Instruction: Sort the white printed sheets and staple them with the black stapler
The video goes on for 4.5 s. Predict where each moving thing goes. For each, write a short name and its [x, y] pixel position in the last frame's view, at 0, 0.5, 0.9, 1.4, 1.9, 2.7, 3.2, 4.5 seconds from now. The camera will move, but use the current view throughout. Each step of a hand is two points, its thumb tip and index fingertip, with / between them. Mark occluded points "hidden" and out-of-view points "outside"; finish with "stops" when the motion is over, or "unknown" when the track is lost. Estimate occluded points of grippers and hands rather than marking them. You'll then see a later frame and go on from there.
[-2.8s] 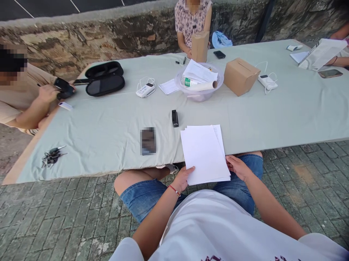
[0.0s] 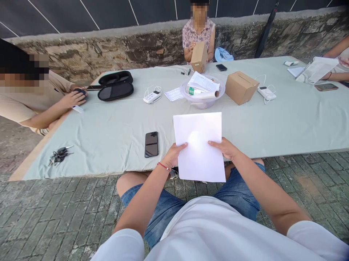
stack of white sheets: [200, 146] [206, 173] [209, 171] [207, 174] [207, 176] stops
left hand: [187, 145]/[189, 142] [194, 165]/[197, 164] [198, 165]/[202, 162] [196, 164]/[201, 164] [194, 164]/[199, 166] [198, 167]/[201, 167] [198, 168]/[202, 169] [195, 168]/[197, 169]
right hand: [210, 143]/[207, 140] [218, 168]/[215, 167] [220, 137]/[218, 130] [207, 142]/[206, 148] [203, 145]/[201, 146] [197, 148]/[186, 147] [200, 147]/[190, 150] [205, 147]/[203, 149]

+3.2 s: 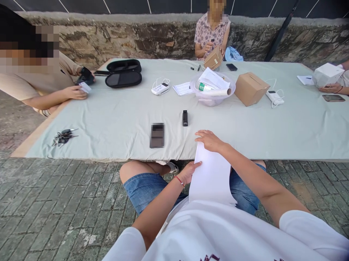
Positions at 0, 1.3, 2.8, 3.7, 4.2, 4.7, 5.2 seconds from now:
right hand: [206, 143]/[195, 144] [211, 143]/[208, 146] [224, 161]/[220, 163] [194, 140]/[192, 142] [198, 141]/[194, 141] [200, 141]/[196, 142] [210, 140]/[209, 144]

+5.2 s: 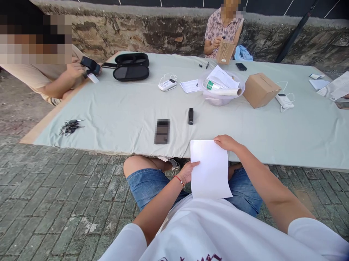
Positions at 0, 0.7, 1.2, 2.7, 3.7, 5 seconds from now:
left hand: [201, 163]/[204, 161] [199, 162]/[204, 162] [200, 163]/[205, 162] [207, 164]/[210, 163] [203, 165]/[207, 167] [198, 174]/[201, 174]
right hand: [215, 141]/[213, 144] [222, 140]/[219, 144] [221, 140]/[219, 142] [201, 138]/[208, 142] [204, 138]/[211, 141] [225, 140]/[224, 142]

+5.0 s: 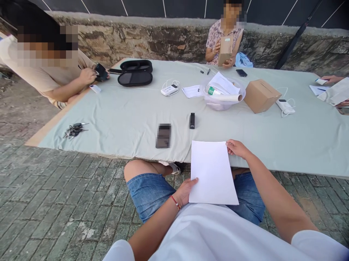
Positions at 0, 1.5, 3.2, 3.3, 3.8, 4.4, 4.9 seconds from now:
stack of white sheets: [212, 173] [213, 166] [204, 154] [203, 153] [203, 151] [202, 148] [203, 147]
left hand: [199, 179]/[202, 179] [192, 141]/[191, 144] [192, 129]/[191, 131] [191, 129]/[191, 131] [192, 127]/[192, 129] [191, 127]/[191, 127] [190, 125]/[190, 126]
right hand: [226, 145]/[225, 147] [230, 171]/[223, 170] [223, 167]/[220, 172] [222, 167]/[219, 170] [221, 165]/[217, 167] [220, 162]/[218, 164] [221, 161]/[219, 164]

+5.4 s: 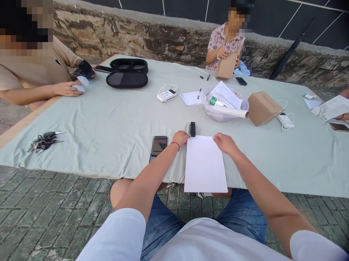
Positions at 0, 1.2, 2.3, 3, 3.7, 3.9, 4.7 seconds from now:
stack of white sheets: [206, 164] [204, 165] [203, 165] [201, 166] stops
right hand: [214, 138]/[213, 140] [200, 135]/[198, 134] [199, 136]/[197, 138] stops

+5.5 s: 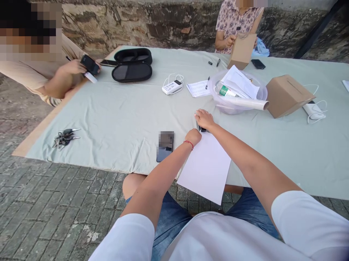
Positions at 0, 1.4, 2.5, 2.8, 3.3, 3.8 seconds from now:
stack of white sheets: [206, 165] [203, 167] [211, 178] [220, 180] [219, 180] [226, 179]
left hand: [198, 135]/[199, 136] [199, 134]/[200, 136] [190, 151]/[192, 153] [187, 184]/[187, 186] [207, 194]/[204, 190] [209, 192]/[205, 186]
right hand: [196, 114]/[195, 112] [198, 116]/[195, 118] [228, 194]/[223, 189] [238, 196]/[232, 193] [238, 194]/[234, 188] [245, 192]/[243, 186]

